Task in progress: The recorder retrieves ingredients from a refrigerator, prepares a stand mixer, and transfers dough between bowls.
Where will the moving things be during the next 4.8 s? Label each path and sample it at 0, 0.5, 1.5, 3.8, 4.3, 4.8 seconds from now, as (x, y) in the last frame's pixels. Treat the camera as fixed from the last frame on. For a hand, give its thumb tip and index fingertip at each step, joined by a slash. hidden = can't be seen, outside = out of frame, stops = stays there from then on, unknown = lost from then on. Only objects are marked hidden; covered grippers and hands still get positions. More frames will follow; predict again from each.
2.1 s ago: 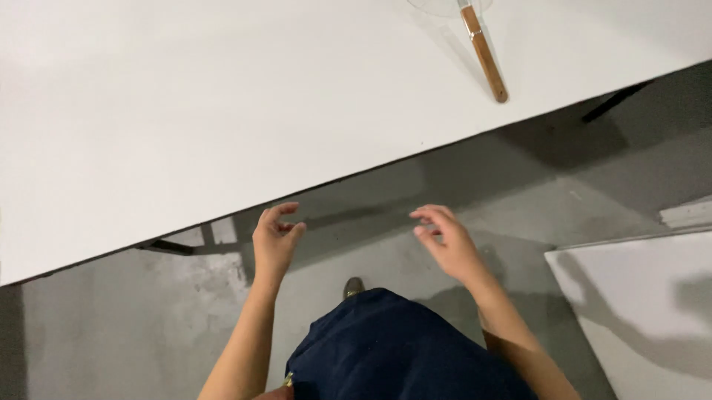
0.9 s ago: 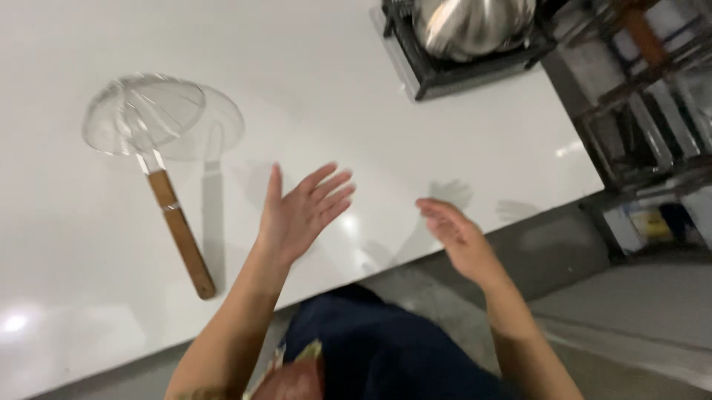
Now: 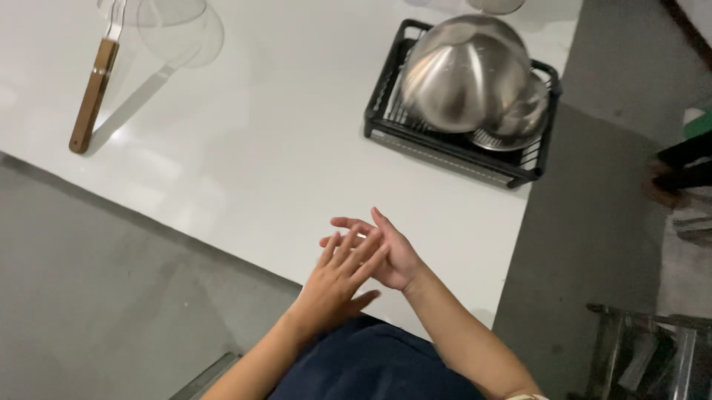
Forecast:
left hand: (383, 294)/(390, 244) (405, 310)/(396, 309) (596, 66)/(596, 31) outside outside outside
right hand: (375, 208)/(333, 223) (521, 266)/(503, 263) (657, 101)/(637, 106) unknown

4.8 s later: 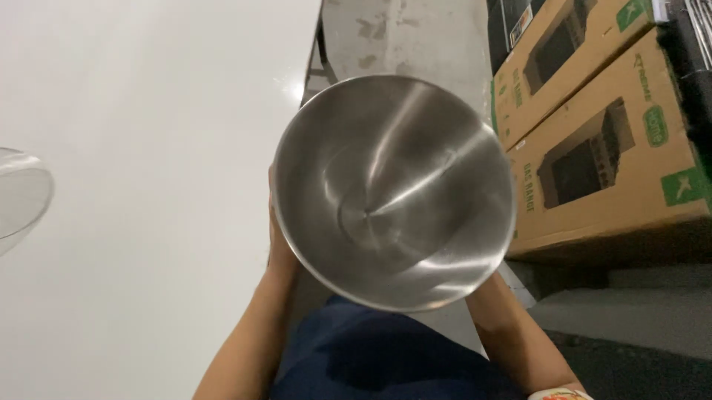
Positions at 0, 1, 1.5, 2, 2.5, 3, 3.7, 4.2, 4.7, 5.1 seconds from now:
tall steel mixer bowl: (394, 192) outside outside outside outside outside outside outside outside outside
left hand: (295, 194)/(292, 167) outside outside outside outside outside outside outside outside outside
right hand: (447, 202)/(426, 194) outside outside outside outside outside outside outside outside outside

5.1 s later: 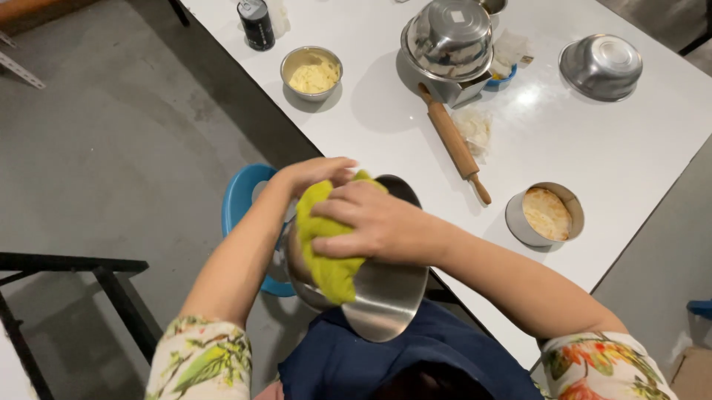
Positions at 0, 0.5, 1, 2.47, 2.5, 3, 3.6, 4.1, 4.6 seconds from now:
tall steel mixer bowl: (362, 267) (347, 250) (355, 240) (70, 261) (77, 255) (70, 153) outside outside outside
green cloth: (328, 239) (410, 247) (466, 240) stops
black can: (256, 23) (256, 23) (256, 23) (256, 23) (256, 23) (256, 23) (256, 23) (258, 19) outside
small clear plastic bag: (276, 13) (276, 13) (276, 13) (276, 13) (276, 13) (276, 13) (276, 13) (276, 13) outside
left hand: (353, 167)/(364, 185) (346, 179)/(355, 194) (323, 181)/(329, 186) (105, 313)/(99, 295) (109, 303)/(103, 285) (84, 208)/(78, 185) (52, 28)/(54, 19) outside outside
right hand: (347, 241)/(321, 238) (406, 238)/(406, 235) (472, 262)/(479, 226) (90, 228)/(54, 195) (97, 222)/(63, 190) (134, 130)/(127, 99) (320, 24)/(334, 17) (251, 27)/(274, 38) outside

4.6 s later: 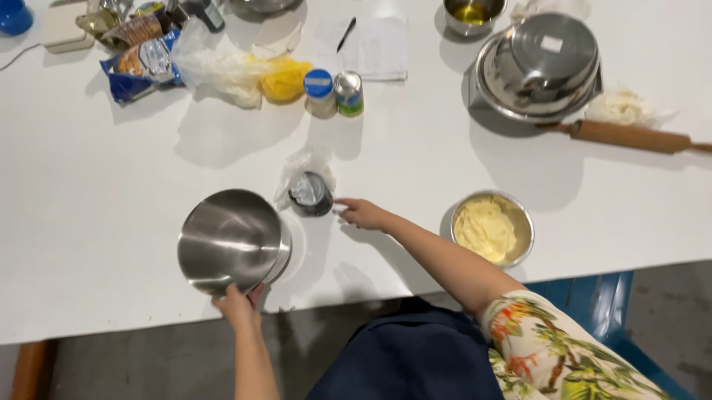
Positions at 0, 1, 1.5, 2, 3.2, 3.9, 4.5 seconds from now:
blue silicone spatula: outside outside outside outside (540, 208) (523, 208) (554, 229)
small steel bowl of yellow dough: (491, 229) hidden hidden hidden (507, 213) (507, 211) (497, 223)
left hand: (234, 285)/(216, 290) (360, 219)/(353, 207) unknown
right hand: (344, 213)/(339, 196) (390, 11)/outside unknown

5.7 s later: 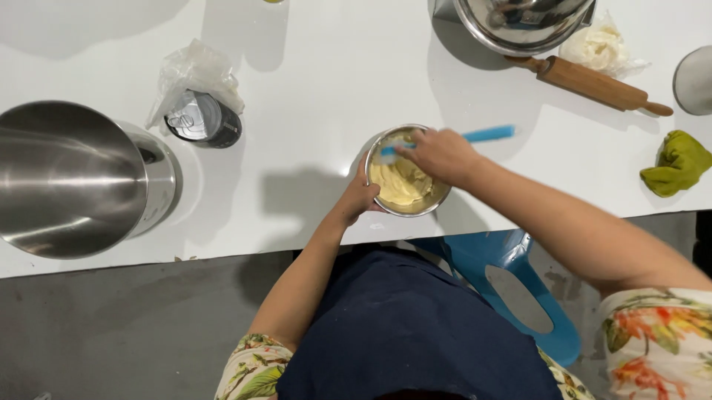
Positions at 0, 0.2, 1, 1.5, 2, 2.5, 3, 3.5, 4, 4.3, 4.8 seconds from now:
blue silicone spatula: (445, 141) (463, 126) (447, 162) (436, 183) (439, 181) (408, 177) (401, 183) (379, 194) (256, 201) (82, 157) (122, 174)
small steel bowl of yellow dough: (407, 170) (409, 166) (402, 166) (387, 171) (387, 171) (389, 170) (389, 167) (364, 171) (228, 190) (3, 198) outside
left hand: (378, 190)/(368, 150) (377, 181)/(374, 136) (377, 192)/(354, 152) (363, 196)/(347, 166) (362, 199)/(347, 166) (365, 200)/(350, 165) (368, 199)/(348, 163) (346, 205)/(323, 170) (203, 245)/(166, 198) outside outside
right hand: (420, 161)/(394, 146) (431, 142)/(406, 126) (470, 180)/(455, 153) (463, 207)/(436, 172) (473, 201)/(443, 170) (433, 204)/(415, 172) (420, 206)/(406, 178) (389, 206)/(378, 183) (281, 218)/(260, 188) (112, 164)/(81, 144) (139, 179)/(87, 175)

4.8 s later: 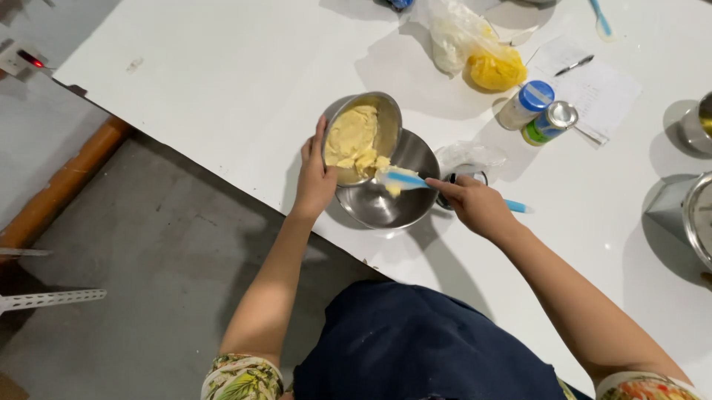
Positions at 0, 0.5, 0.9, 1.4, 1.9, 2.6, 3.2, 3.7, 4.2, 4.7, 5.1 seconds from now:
blue silicone spatula: (445, 189) (452, 168) (444, 178) (440, 167) (442, 159) (311, 144) (302, 141) (299, 138) (302, 137) (293, 159) (297, 163)
small steel bowl of yellow dough: (362, 138) (380, 148) (379, 141) (360, 127) (320, 136) (296, 164) (288, 160) (285, 158) (284, 156) (290, 150) (276, 138)
left hand: (327, 168)/(321, 117) (341, 173)/(343, 127) (340, 173)/(341, 130) (330, 161)/(312, 119) (308, 176)/(287, 150) (276, 185)/(273, 170) (267, 181)/(263, 156) (264, 178)/(260, 152) (263, 180)/(257, 154) (272, 176)/(261, 152) (288, 147)/(259, 104)
right hand: (450, 197)/(426, 177) (454, 178)/(438, 161) (443, 188)/(422, 169) (455, 189)/(441, 173) (453, 180)/(435, 167) (333, 155)/(314, 138) (319, 158)/(313, 139) (316, 142)/(304, 129) (323, 146)/(310, 132) (310, 185)/(304, 160) (308, 189)/(305, 163)

